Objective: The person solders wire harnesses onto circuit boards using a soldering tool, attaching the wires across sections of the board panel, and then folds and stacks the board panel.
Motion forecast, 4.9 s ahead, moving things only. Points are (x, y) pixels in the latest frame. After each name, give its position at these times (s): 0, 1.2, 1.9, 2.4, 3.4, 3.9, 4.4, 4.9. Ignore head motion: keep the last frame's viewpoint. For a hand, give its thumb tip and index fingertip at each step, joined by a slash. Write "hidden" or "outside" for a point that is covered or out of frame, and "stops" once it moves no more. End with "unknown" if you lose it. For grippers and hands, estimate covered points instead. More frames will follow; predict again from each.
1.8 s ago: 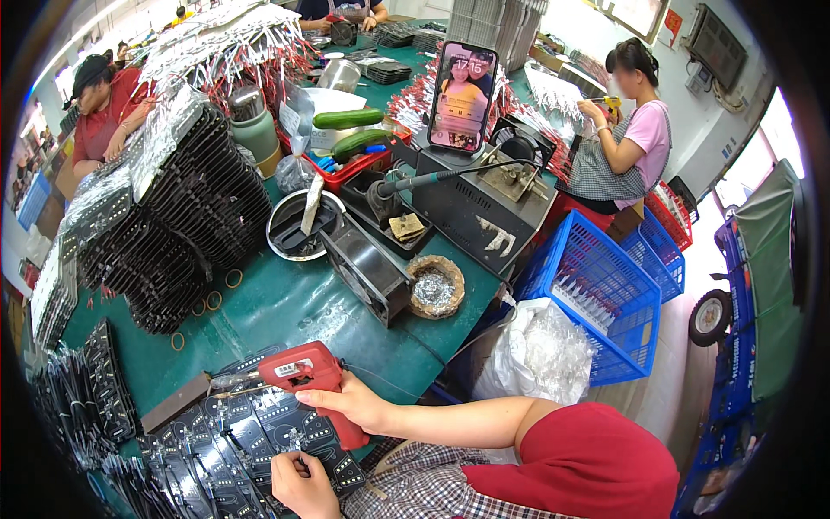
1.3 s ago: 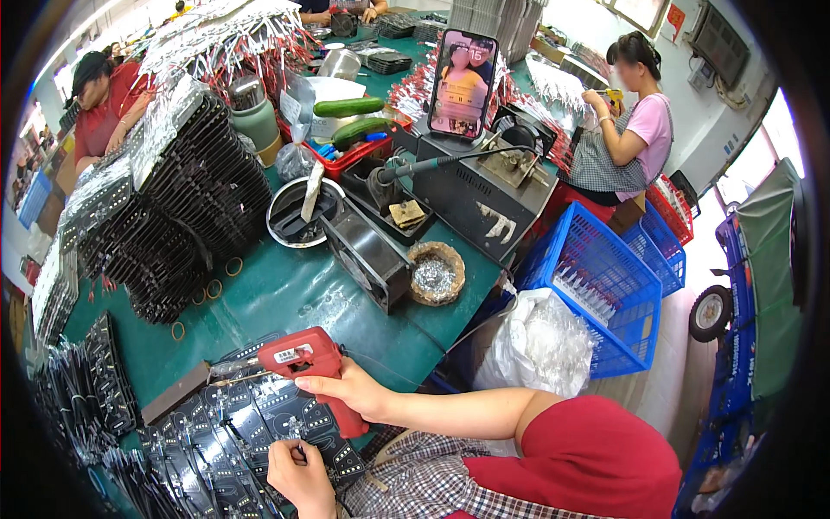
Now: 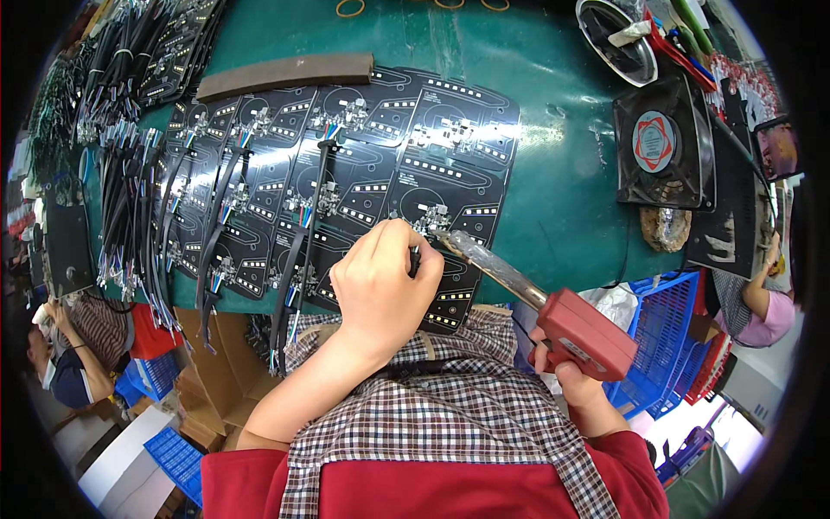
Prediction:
red soldering gun: (581, 335) (620, 300) (634, 260) (660, 257) (622, 225) (615, 223) (604, 251) (622, 230)
black wire harness: (415, 261) hidden (416, 310) (416, 310) hidden hidden hidden hidden
black wire harness: hidden hidden (171, 140) (80, 187) (323, 278) (326, 279) stops
left hand: (415, 245)/(412, 251) (433, 248)/(420, 251) (171, 146)/(163, 141) (51, 178)/(48, 175) (422, 215)/(435, 159) (430, 216)/(436, 158) unknown
right hand: (549, 372)/(557, 298) (602, 333)/(599, 282) (617, 285)/(618, 245) (647, 281)/(644, 233) (609, 259)/(582, 214) (599, 261)/(575, 244) (569, 284)/(572, 229) (604, 270)/(578, 238)

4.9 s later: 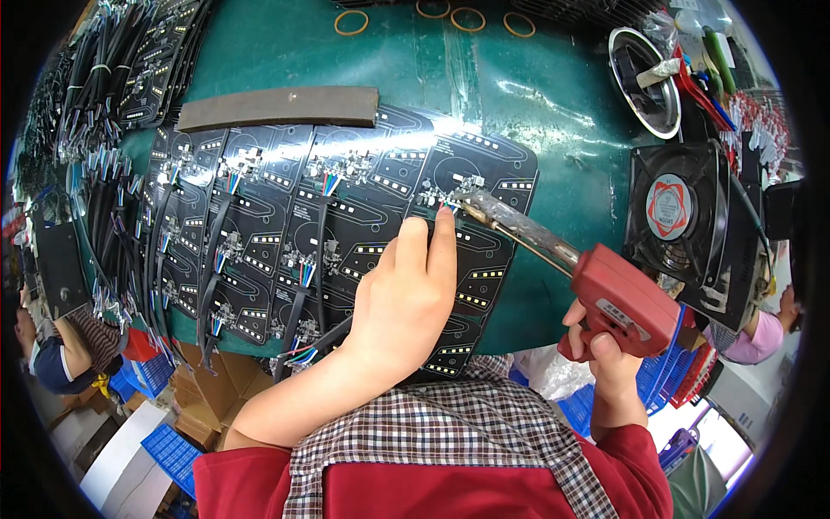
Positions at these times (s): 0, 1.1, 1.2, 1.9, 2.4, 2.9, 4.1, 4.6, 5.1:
red soldering gun: (620, 300) (611, 301) (607, 301) (611, 303) (607, 302) (615, 302) (605, 304) stops
black wire harness: (333, 335) (349, 351) (348, 349) hidden hidden hidden hidden hidden hidden
left hand: (428, 265)/(440, 210) (430, 264)/(437, 211) (430, 265)/(437, 211) (433, 262)/(439, 212) (435, 259)/(439, 210) (439, 259)/(446, 215) (439, 253)/(445, 216) stops
right hand: (595, 343)/(577, 296) (577, 344)/(575, 269) (572, 340)/(579, 265) (577, 348)/(581, 264) (570, 344)/(578, 264) (582, 345)/(586, 262) (559, 343)/(576, 271) (569, 349)/(581, 271) (556, 344)/(571, 282)

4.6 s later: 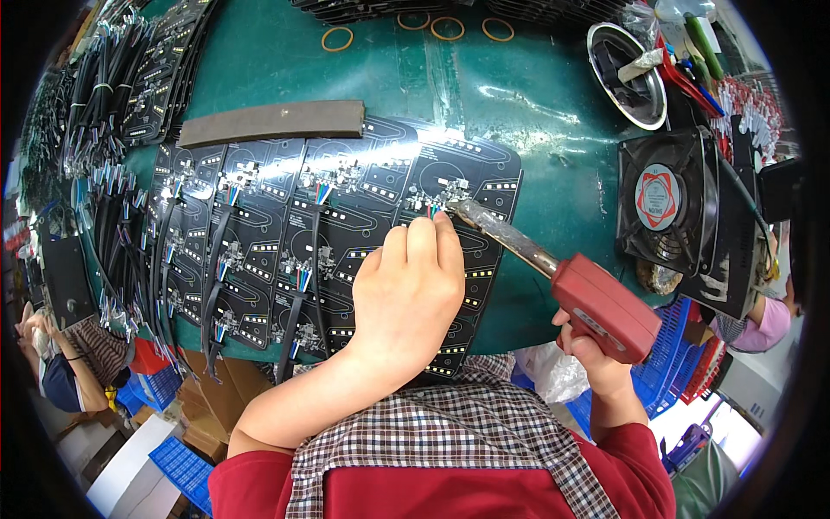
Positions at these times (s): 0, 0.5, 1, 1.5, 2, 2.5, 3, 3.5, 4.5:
red soldering gun: (602, 306) (597, 305) (626, 366) (671, 441) (677, 404) (681, 395) (678, 397) (668, 384) (664, 371)
long brown weight bar: (271, 119) (271, 119) (271, 119) (271, 119) (281, 117) (368, 48) stops
black circuit board panel: (178, 234) (178, 234) (178, 234) (178, 234) (178, 234) (178, 234) (178, 234) (193, 209) (228, 242)
black circuit board panel: (241, 244) (241, 244) (241, 244) (241, 244) (241, 244) (241, 244) (241, 244) (241, 244) (266, 271)
left hand: (431, 257)/(434, 220) (432, 254)/(435, 217) (435, 246)/(431, 207) (436, 365)/(454, 309) (295, 127)/(296, 97) (486, 257)/(496, 172) (414, 354)/(429, 304) (196, 223)/(180, 219) (232, 336)/(191, 293)
right hand: (563, 346)/(574, 268) (551, 341)/(565, 280) (582, 392)/(611, 328) (650, 450)/(680, 414) (662, 415)/(676, 384) (668, 406)/(682, 370) (664, 409)/(673, 376) (653, 398)/(669, 361) (649, 385)/(662, 348)

